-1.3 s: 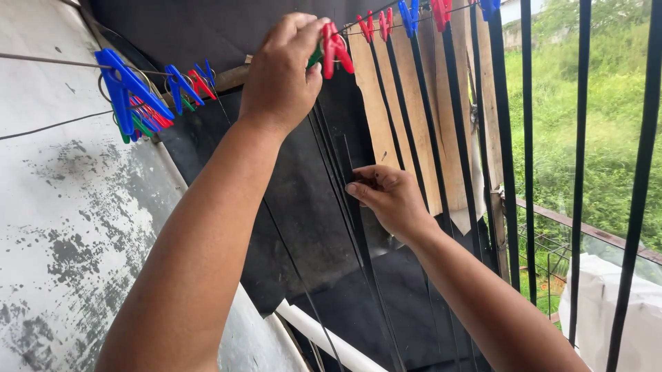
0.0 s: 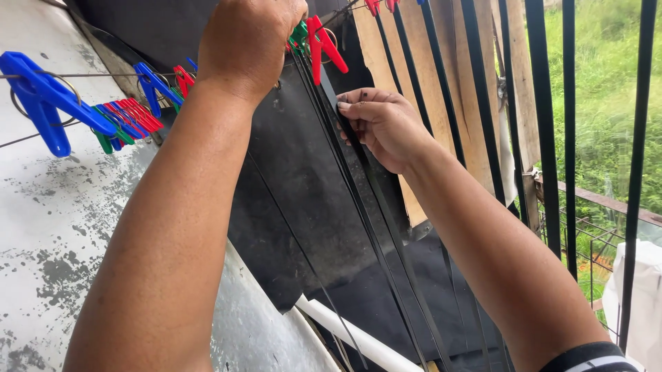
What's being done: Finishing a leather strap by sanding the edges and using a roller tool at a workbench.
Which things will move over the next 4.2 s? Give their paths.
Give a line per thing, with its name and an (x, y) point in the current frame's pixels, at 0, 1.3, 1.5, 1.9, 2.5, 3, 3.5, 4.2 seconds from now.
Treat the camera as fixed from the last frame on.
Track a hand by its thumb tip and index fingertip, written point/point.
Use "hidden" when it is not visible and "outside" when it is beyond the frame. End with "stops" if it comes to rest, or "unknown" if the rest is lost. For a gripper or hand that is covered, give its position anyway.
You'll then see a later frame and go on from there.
black leather strap: (388, 222) (382, 218) (380, 225) (380, 232) (376, 232) (369, 224) stops
green clothespin: (299, 33) (293, 33) (289, 35) (281, 32) (275, 29) (280, 42) hidden hidden
left hand: (267, 27)/(291, 15) (293, 6)/(284, 21) (288, 4)/(280, 24) (281, 18)/(283, 19) (257, 21)/(259, 10) (251, 80)/(251, 62) (247, 163)/(251, 145) (329, 251)/(330, 241)
right hand: (341, 107)/(336, 104) (370, 148)/(346, 163) (383, 176)/(357, 190) (396, 223)/(377, 236) (405, 246)/(387, 259) (409, 257)/(388, 270) (407, 260)/(390, 272) (466, 326)/(433, 332)

